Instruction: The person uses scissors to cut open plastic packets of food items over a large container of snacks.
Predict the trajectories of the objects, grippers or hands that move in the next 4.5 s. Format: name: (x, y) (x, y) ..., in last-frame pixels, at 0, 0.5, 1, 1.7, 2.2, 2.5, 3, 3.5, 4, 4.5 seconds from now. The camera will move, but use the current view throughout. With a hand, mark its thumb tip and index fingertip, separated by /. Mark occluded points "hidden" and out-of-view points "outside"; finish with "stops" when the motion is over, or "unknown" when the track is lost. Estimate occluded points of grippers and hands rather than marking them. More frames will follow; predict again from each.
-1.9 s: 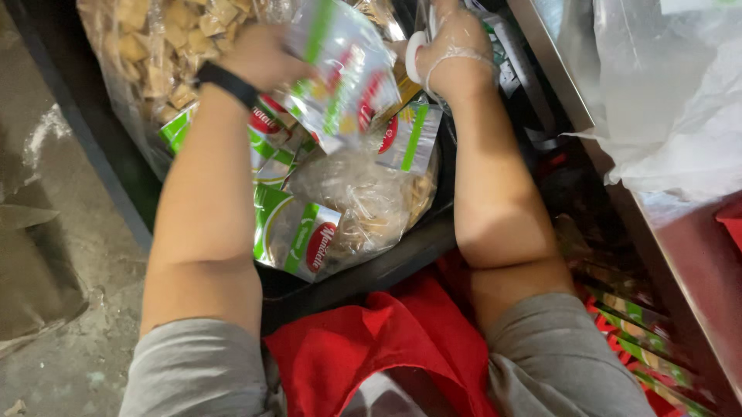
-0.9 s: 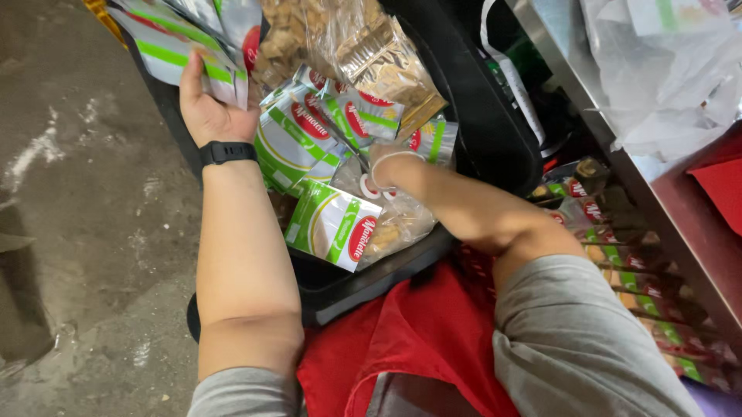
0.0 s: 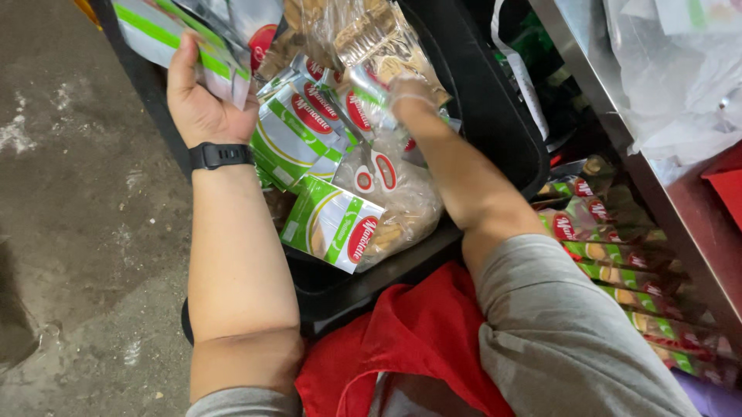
bunch of cut-off silver packet tops: (191, 37) (198, 41) (222, 32) (324, 41) (329, 66) (362, 38) (548, 102) hidden hidden hidden
cut-off silver packet top with red logo: (373, 87) (434, 127) (417, 139) hidden hidden hidden hidden hidden hidden hidden
white translucent plastic bag: (678, 75) (678, 75) (678, 75) (678, 75) (678, 75) (678, 75) (678, 75) (678, 75) (678, 75) outside
left hand: (184, 40)/(192, 24) (186, 33)/(196, 18) (218, 39)/(229, 29) (310, 69)/(302, 45) (323, 75)/(297, 51) (343, 78)/(318, 50) (427, 91)/(395, 43) (701, 136)/(677, 60) outside (714, 27)/outside
right hand: (398, 99)/(396, 91) (463, 151)/(469, 144) (429, 149)/(433, 139) (388, 36)/(366, 23) (359, 101)/(360, 92) (343, 99)/(347, 92) (484, 160)/(456, 103) (638, 218)/outside outside outside

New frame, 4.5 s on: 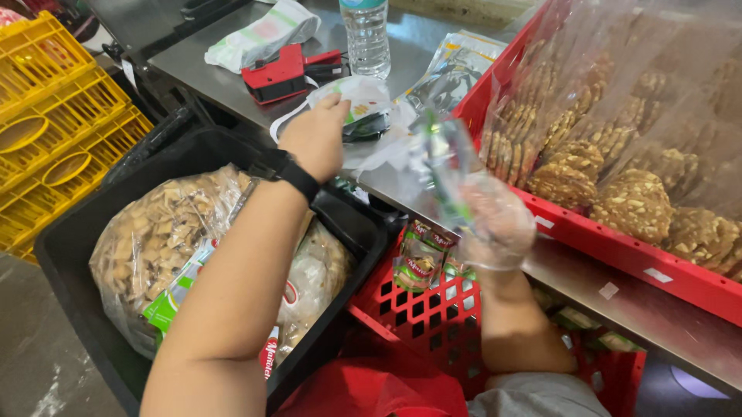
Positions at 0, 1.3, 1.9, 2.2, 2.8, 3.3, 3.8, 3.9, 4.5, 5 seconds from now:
bunch of cut-off silver packet tops: (441, 168) (369, 169) (361, 161) (343, 134) (322, 136) (337, 120) stops
white translucent plastic bag: (365, 116) (334, 133) (336, 135) (332, 128) (316, 136) (330, 123) (336, 136) stops
left hand: (330, 132)/(346, 104) (334, 177)/(355, 124) (347, 183)/(367, 134) (356, 184)/(372, 148) (353, 181)/(366, 140) (344, 182)/(366, 146) (256, 207)/(262, 174) (197, 225)/(188, 183) (173, 265)/(162, 246) (216, 263)/(191, 236)
right hand: (470, 211)/(475, 188) (384, 182)/(394, 161) (373, 171)/(377, 159) (373, 144)/(387, 138) (366, 159)/(359, 152) (390, 123)/(375, 113) (438, 109)/(435, 97) (415, 125)/(429, 106) (314, 251)/(321, 246) (263, 205)/(266, 189)

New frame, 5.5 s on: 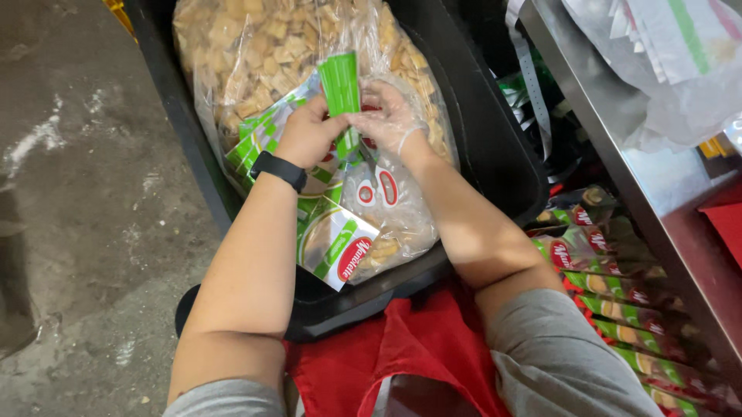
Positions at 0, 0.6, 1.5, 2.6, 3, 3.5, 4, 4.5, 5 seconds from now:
thick stack of green and silver pouches: (342, 93) (351, 95) (352, 96) (397, 103) (432, 117) stops
green and silver Manolette pouch: hidden hidden hidden (320, 86) (313, 98) (329, 110) (328, 124) (334, 106) (335, 109)
left hand: (345, 120)/(344, 109) (348, 108)/(356, 106) (347, 108)/(342, 104) (264, 84)/(261, 63) (270, 99)/(260, 88) (290, 112)/(276, 103) (307, 114)/(293, 93) (327, 116)/(314, 94) (334, 130)/(323, 107)
right hand: (354, 121)/(363, 86) (355, 124)/(375, 77) (362, 119)/(375, 72) (383, 105)/(391, 84) (367, 115)/(367, 92) (370, 124)/(372, 97) (360, 116)/(344, 86) (353, 120)/(347, 81) (353, 124)/(346, 88)

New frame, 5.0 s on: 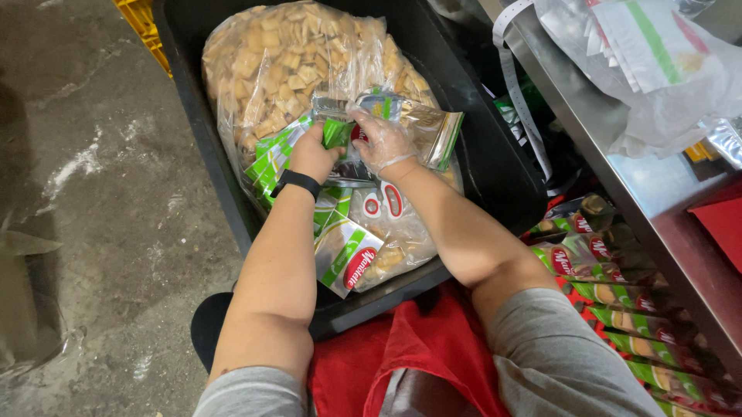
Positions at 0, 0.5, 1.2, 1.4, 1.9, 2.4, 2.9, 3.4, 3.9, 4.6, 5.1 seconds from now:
scissors with white and red handles: (381, 192) (381, 192) (381, 192) (381, 192) (381, 192) (381, 192) (381, 192) (381, 192) (381, 192) (390, 198) (400, 165)
green and silver Manolette pouch: (342, 132) (346, 138) (344, 131) (346, 130) (349, 133) (354, 125) (356, 132) (348, 141) (343, 143) (335, 119) (309, 118)
left hand: (341, 151)/(332, 130) (338, 147)/(334, 146) (333, 143)/(338, 132) (339, 143)/(336, 142) (341, 142)/(335, 141) (343, 135)/(343, 127) (343, 133)/(345, 118) (339, 136)/(333, 128) (330, 142)/(321, 134) (289, 119)/(287, 117) (263, 121)/(258, 118)
right hand: (359, 144)/(352, 112) (355, 143)/(360, 128) (358, 144)/(361, 122) (359, 145)/(360, 121) (366, 138)/(365, 117) (370, 124)/(371, 116) (369, 124)/(373, 100) (358, 140)/(355, 129) (373, 150)/(364, 133) (394, 186)/(397, 188) (411, 191)/(413, 189)

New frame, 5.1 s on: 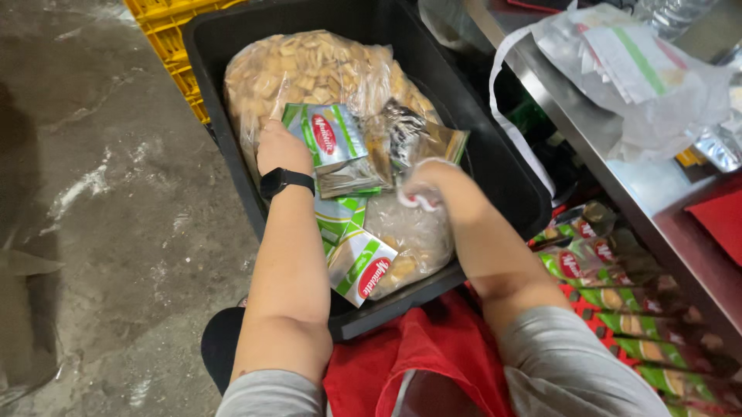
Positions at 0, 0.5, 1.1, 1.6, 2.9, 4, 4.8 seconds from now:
scissors with white and red handles: (408, 180) (420, 130) (370, 141) (369, 142) (379, 140) (384, 140) (386, 138)
green and silver Manolette pouch: (325, 133) (277, 70) (294, 72) (298, 73) (339, 90) (370, 94) (375, 112)
left hand: (282, 134)/(278, 131) (259, 118)/(253, 120) (268, 110)/(257, 102) (269, 106)/(262, 104) (295, 110)/(286, 100) (301, 116)/(292, 102) (312, 126)/(301, 120)
right hand: (417, 204)/(420, 202) (417, 144)/(414, 142) (373, 163)/(367, 153) (371, 168)/(365, 153) (368, 165)/(369, 147) (371, 160)/(369, 154) (369, 156)/(371, 148)

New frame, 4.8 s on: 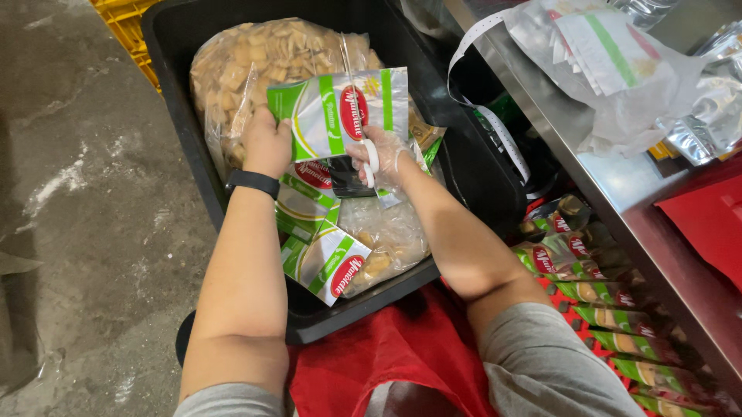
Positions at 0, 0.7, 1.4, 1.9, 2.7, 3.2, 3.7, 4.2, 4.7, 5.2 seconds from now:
scissors with white and red handles: (363, 133) (363, 139) (411, 118) (408, 120) (369, 131) (386, 107) (383, 109) (379, 105) (351, 151) (363, 145)
green and silver Manolette pouch: (334, 114) (320, 121) (280, 146) (261, 149) stops
green and silver Manolette pouch: (348, 177) (348, 177) (348, 177) (350, 183) (309, 118) (339, 137) (348, 142) (300, 121) (276, 130) (243, 73)
left hand: (287, 120)/(275, 114) (286, 125)/(275, 122) (251, 146)/(215, 129) (353, 204)/(352, 202) (256, 132)/(249, 108) (305, 147)/(309, 134) (327, 147)/(334, 133) (252, 118)/(248, 114) (221, 123)/(215, 124) (203, 115)/(198, 118)
right hand: (347, 151)/(350, 142) (343, 156)/(347, 148) (394, 123)/(401, 121) (386, 133)/(408, 117) (363, 154)/(370, 128) (364, 130)/(378, 99) (370, 130)/(382, 106) (357, 145)/(370, 105) (358, 181)/(347, 158) (364, 170)/(357, 158)

